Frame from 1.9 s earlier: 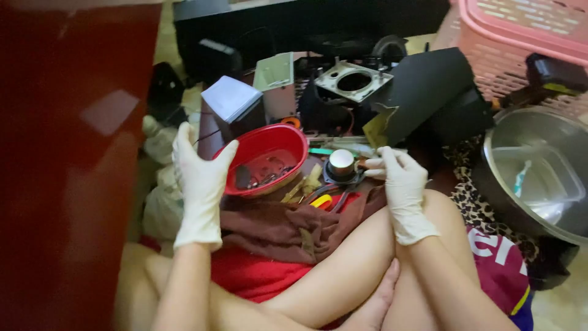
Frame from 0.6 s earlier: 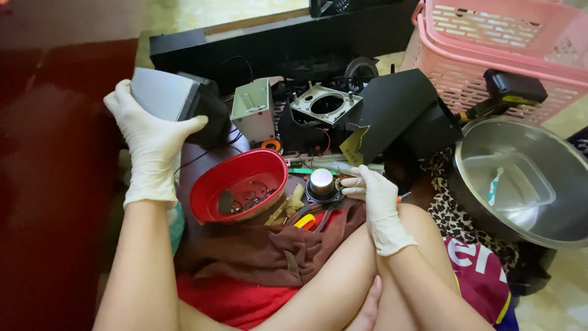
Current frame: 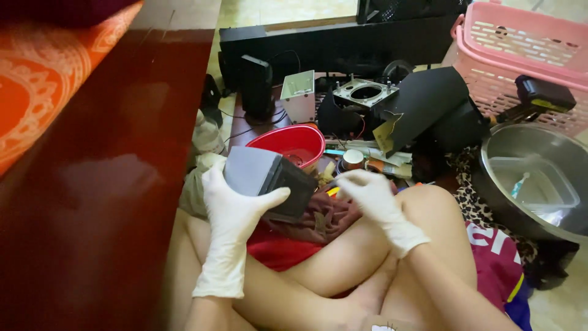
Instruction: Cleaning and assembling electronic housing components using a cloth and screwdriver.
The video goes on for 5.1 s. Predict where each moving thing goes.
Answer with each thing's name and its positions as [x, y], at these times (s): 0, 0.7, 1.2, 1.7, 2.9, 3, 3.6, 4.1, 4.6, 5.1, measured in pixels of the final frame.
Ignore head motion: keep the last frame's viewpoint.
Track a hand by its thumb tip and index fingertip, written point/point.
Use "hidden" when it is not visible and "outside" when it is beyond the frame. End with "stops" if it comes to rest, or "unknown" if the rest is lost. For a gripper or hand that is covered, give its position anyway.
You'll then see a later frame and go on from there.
small black and silver speaker box: [271, 182] [274, 212] [268, 203] [266, 200] [268, 208] [274, 210] [266, 202] [274, 210] stops
small scrap of sandpaper: [334, 180] [340, 173] hidden hidden [263, 162] [263, 162] [268, 168] [283, 127] [286, 168] [271, 189]
left hand: [290, 195]/[230, 158] [290, 213]/[240, 193] [262, 188]/[244, 196] [260, 184]/[245, 194] [238, 190]/[249, 199] [239, 189]/[248, 201] [231, 174]/[234, 188] [253, 196]/[254, 198] [256, 201]/[264, 212] [264, 193]/[267, 207]
right hand: [339, 187]/[337, 178] [341, 178]/[347, 173] [292, 165]/[282, 154] [276, 154]/[268, 145] [261, 226]/[265, 180] [267, 172]/[273, 165] [273, 175]/[265, 158] [288, 139]/[287, 129] [286, 181]/[290, 167] [284, 199]/[266, 194]

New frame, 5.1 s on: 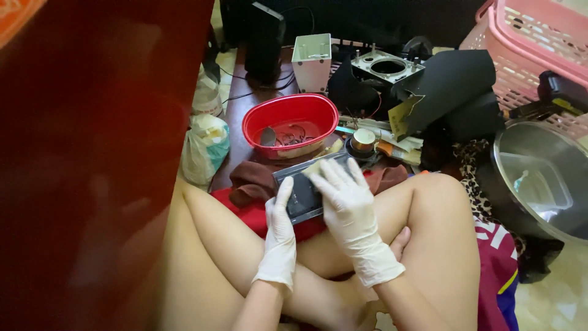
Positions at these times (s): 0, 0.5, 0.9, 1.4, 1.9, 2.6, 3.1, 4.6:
small scrap of sandpaper: [314, 170] [319, 170] [336, 165] [322, 170] [308, 178] [328, 176] [333, 187] [324, 180]
right hand: [324, 182]/[308, 175] [329, 183]/[315, 173] [347, 177]/[333, 166] [337, 180]/[321, 171] [322, 192]/[305, 183] [341, 186]/[326, 180] [346, 193]/[333, 193] [318, 175]/[345, 153]

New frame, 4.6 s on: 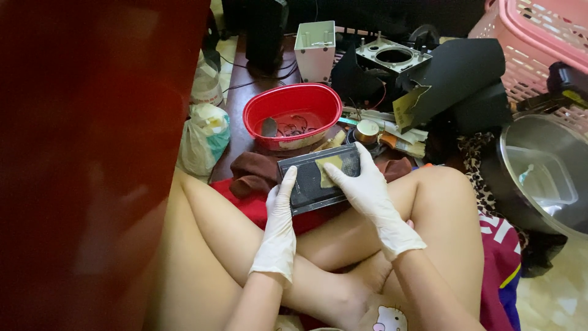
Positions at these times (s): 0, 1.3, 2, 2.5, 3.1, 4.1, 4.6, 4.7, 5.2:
small black and silver speaker box: [319, 179] [318, 180] [317, 179] [317, 178] [327, 185] stops
small scrap of sandpaper: [329, 170] [318, 181] [314, 173] [315, 176] [349, 152] [356, 152] [354, 150] [355, 151] [362, 154]
left hand: [300, 168]/[294, 181] [301, 167]/[294, 183] [301, 164]/[294, 176] [301, 166]/[294, 178] [318, 173]/[294, 171] [312, 174]/[289, 173] [320, 174]/[293, 170] stops
right hand: [322, 166]/[350, 143] [307, 183]/[337, 154] [308, 174]/[340, 159] [309, 176]/[338, 156] [336, 144]/[349, 155] [361, 147]/[356, 155] [350, 144]/[372, 152] [352, 143]/[373, 153] [363, 143]/[381, 157]

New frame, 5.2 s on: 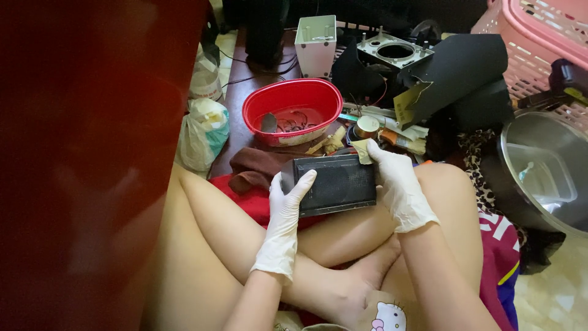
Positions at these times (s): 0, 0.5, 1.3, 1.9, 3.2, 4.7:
small black and silver speaker box: [332, 183] [334, 186] [332, 185] [331, 186] [330, 186] [351, 182]
left hand: [324, 172]/[296, 167] [326, 170]/[289, 166] [325, 173]/[291, 166] [328, 174]/[292, 166] [328, 172]/[295, 166] [266, 178]/[283, 167]
right hand: [365, 140]/[383, 154] [366, 141]/[371, 129] [352, 155]/[349, 142] [366, 157]/[368, 144] [363, 156]/[358, 141] [277, 181]/[273, 153]

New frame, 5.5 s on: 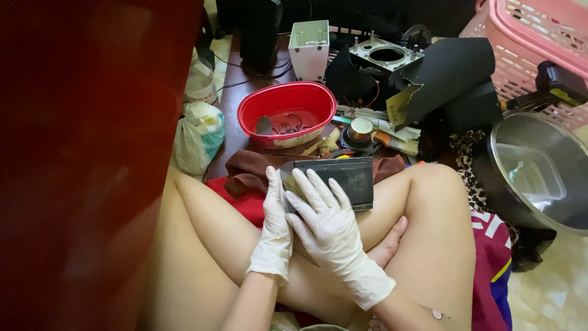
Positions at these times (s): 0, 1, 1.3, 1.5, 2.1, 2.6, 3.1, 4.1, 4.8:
small black and silver speaker box: [338, 183] [323, 185] [317, 185] [318, 184] [322, 181] [320, 184] [325, 184] [312, 186] [313, 187]
small scrap of sandpaper: [293, 185] [296, 201] [298, 203] [298, 200] [305, 192] [301, 196] [341, 178] [319, 190] [329, 173]
left hand: [270, 175]/[292, 163] [274, 168]/[285, 168] [285, 176]/[295, 172] [286, 176]/[291, 169] [301, 163]/[283, 167] [289, 171]/[291, 171] [289, 171]/[288, 169] [273, 167]/[278, 170] [279, 166]/[276, 168]
right hand: [290, 218]/[287, 190] [292, 221]/[308, 150] [298, 219]/[306, 153] [300, 217]/[304, 154] [297, 200]/[307, 151] [297, 197]/[326, 148] [339, 175]/[372, 149] [317, 192]/[332, 177] [324, 172]/[335, 175]

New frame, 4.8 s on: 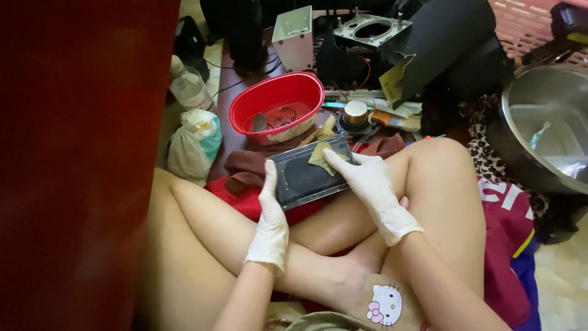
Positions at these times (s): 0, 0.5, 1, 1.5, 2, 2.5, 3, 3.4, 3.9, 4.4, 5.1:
small black and silver speaker box: [311, 172] [315, 181] [309, 177] [309, 179] [312, 181] [312, 179] [308, 179] [297, 186] [304, 181] [305, 180] [308, 183]
small scrap of sandpaper: [324, 156] [334, 146] [325, 139] [339, 144] [350, 137] [345, 142] [333, 149] [297, 168] [322, 156] [329, 155] [336, 161]
left hand: [272, 156]/[276, 159] [286, 226]/[300, 197] [312, 189]/[261, 148] [309, 197]/[287, 152] [311, 198]/[287, 153] [311, 197]/[287, 152] [309, 197]/[285, 152] [306, 191]/[287, 155] [310, 197]/[287, 153] [305, 201]/[285, 155] [323, 188]/[290, 147]
right hand: [317, 156]/[333, 158] [339, 143]/[345, 139] [322, 139]/[332, 136] [331, 152]/[347, 142] [349, 138]/[355, 125] [346, 141]/[353, 147] [334, 150]/[342, 152] [299, 171]/[306, 173] [318, 162]/[327, 163] [322, 164]/[331, 163] [338, 168]/[342, 171]

